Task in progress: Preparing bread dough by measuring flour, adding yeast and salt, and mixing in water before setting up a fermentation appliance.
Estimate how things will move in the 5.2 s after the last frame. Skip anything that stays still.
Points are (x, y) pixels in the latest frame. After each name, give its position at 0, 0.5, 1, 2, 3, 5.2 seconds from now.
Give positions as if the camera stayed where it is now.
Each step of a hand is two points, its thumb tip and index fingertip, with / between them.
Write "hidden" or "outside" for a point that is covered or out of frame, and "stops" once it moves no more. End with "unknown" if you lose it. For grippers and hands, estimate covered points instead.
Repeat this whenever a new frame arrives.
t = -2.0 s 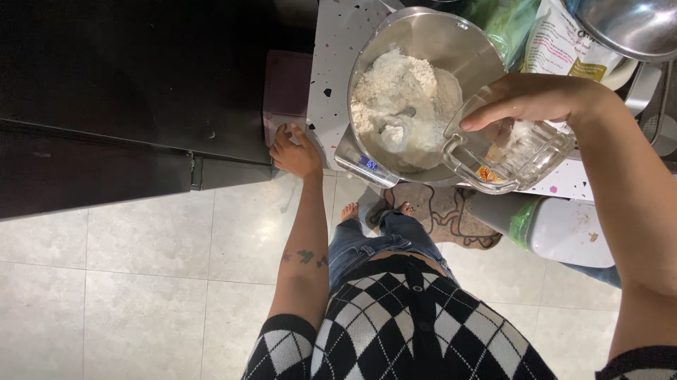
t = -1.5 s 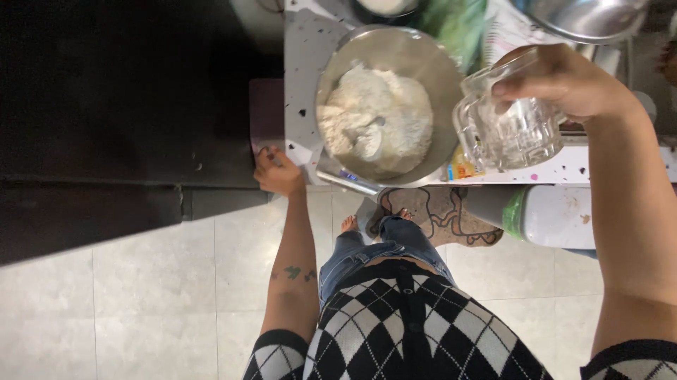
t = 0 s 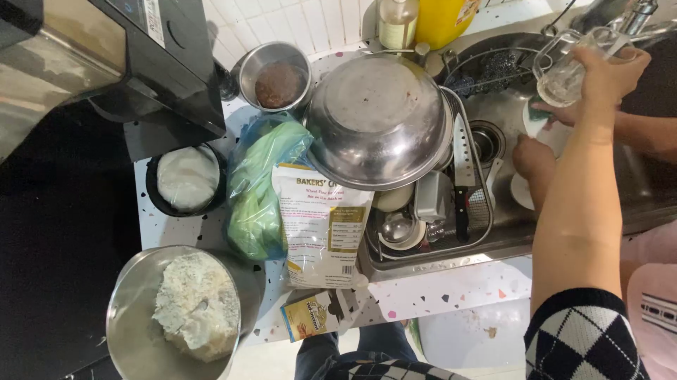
clear glass mug: (577, 65) (577, 63) (570, 81) (572, 74) (521, 132) hidden
small yellow yeast packet: (315, 313) (315, 313) (315, 313) (314, 327) outside hidden
right hand: (582, 58)/(627, 47) (582, 56)/(631, 42) (509, 121)/(518, 109) (515, 110)/(524, 110) (466, 189)/(471, 178) unknown

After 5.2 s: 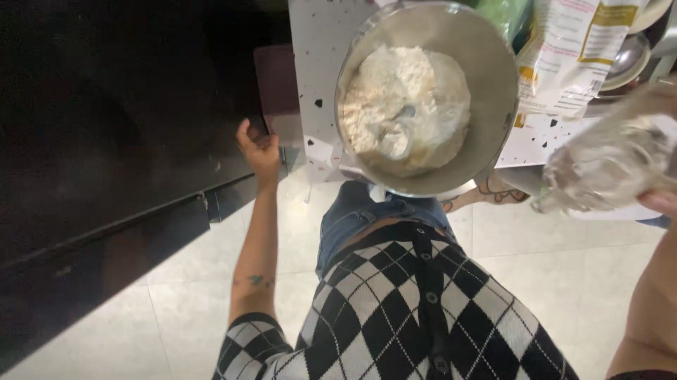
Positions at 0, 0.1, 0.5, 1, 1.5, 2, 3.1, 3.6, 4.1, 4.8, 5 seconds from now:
clear glass mug: hidden (582, 154) (490, 167) (483, 159) (529, 158) (592, 168) (534, 158) (520, 155) hidden hidden hidden
left hand: (274, 133)/(248, 121) (280, 157)/(253, 147) (295, 209)/(275, 198) (296, 216)/(277, 206) (296, 220)/(278, 210) (292, 217)/(276, 207) (295, 239)/(290, 245) (337, 307)/(346, 314) outside outside (544, 335)/(550, 333)

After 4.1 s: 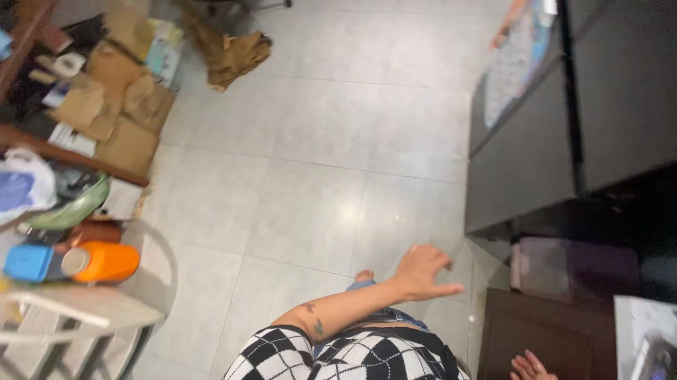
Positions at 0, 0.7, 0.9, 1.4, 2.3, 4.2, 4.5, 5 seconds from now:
left hand: (459, 291)/(445, 269) outside outside outside outside outside outside outside

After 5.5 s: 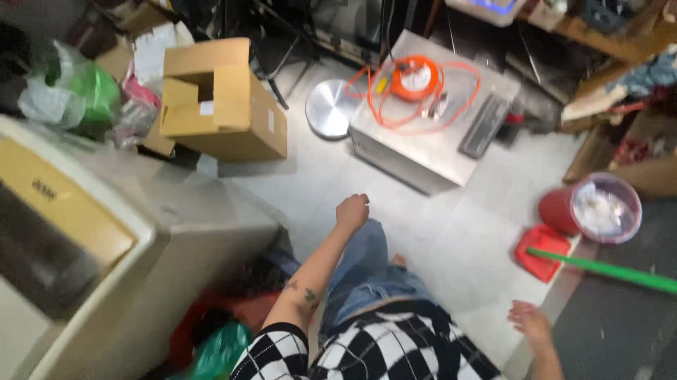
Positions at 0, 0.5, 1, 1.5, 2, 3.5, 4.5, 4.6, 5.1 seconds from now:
orange extension cord reel: (416, 77) (416, 77) (418, 84) (435, 91) (455, 76) (454, 77) (476, 199) (481, 225) outside
black plug with cable: (401, 66) (401, 66) (418, 57) (441, 44) (462, 28) (461, 33) (427, 33) (427, 33) hidden
left hand: (366, 209)/(366, 204) (401, 45)/(401, 37) (410, 63)/(421, 59) (433, 50)/(441, 47) (452, 35)/(456, 33) (458, 35)/(464, 37) (430, 126)/(417, 122) (446, 143)/(432, 151) (513, 265)/(513, 272)
right hand: (516, 305)/(509, 301) (450, 178)/(448, 177) (436, 115)/(437, 120) (444, 92)/(442, 97) (471, 67)/(474, 73) (474, 61)/(472, 64) (541, 155)/(542, 151) (552, 197)/(553, 190) outside

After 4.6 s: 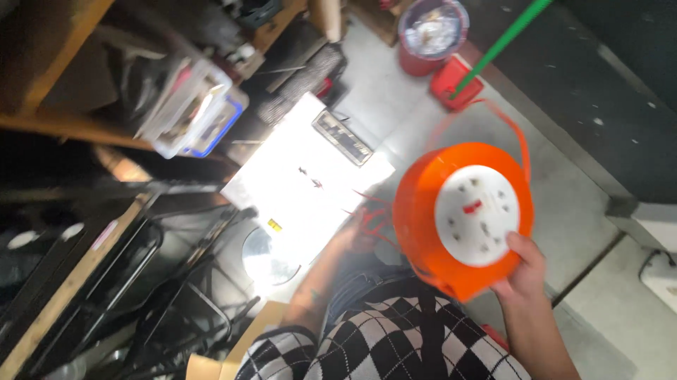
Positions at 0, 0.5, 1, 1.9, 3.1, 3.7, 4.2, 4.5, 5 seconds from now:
orange extension cord reel: (465, 217) outside outside outside outside outside outside outside outside
left hand: (364, 211)/(365, 220) (515, 205)/(517, 198) outside outside unknown
right hand: (511, 237)/(489, 212) outside outside outside outside outside outside outside outside

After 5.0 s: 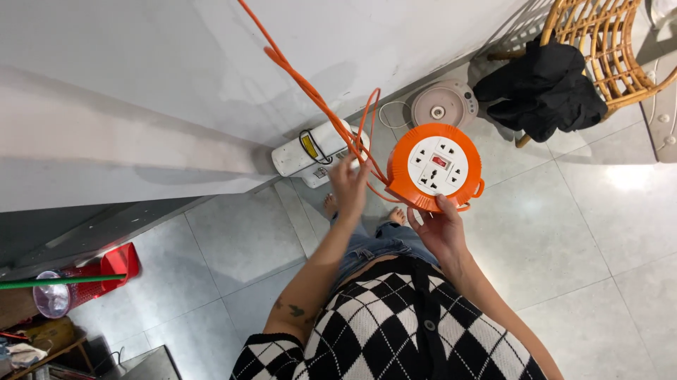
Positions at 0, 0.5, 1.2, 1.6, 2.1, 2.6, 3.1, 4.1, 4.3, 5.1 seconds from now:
orange extension cord reel: (436, 167) (396, 188) (364, 226) (382, 208) (396, 191) (405, 192) (413, 194) (417, 194) (414, 192) (407, 187)
white appliance plug with cord: (453, 168) (453, 168) (453, 168) (453, 168) (457, 177) (419, 182) (408, 179) (406, 186) (404, 185) (400, 181)
left hand: (371, 166)/(355, 153) (376, 197)/(372, 185) (360, 239)/(353, 222) (376, 209)/(368, 203) (378, 188)/(375, 186) (385, 196)/(378, 192) (391, 198)/(387, 193) (394, 199)/(388, 198) (392, 196)/(388, 192) (372, 210)/(366, 204)
right hand: (438, 196)/(433, 187) (412, 213)/(394, 213) (439, 265)/(448, 260) (461, 215)/(460, 199) (466, 198)/(464, 188) (425, 195)/(423, 188) (413, 192)/(412, 177) (410, 193)/(405, 179) (408, 191)/(404, 176) (449, 137)/(458, 126)

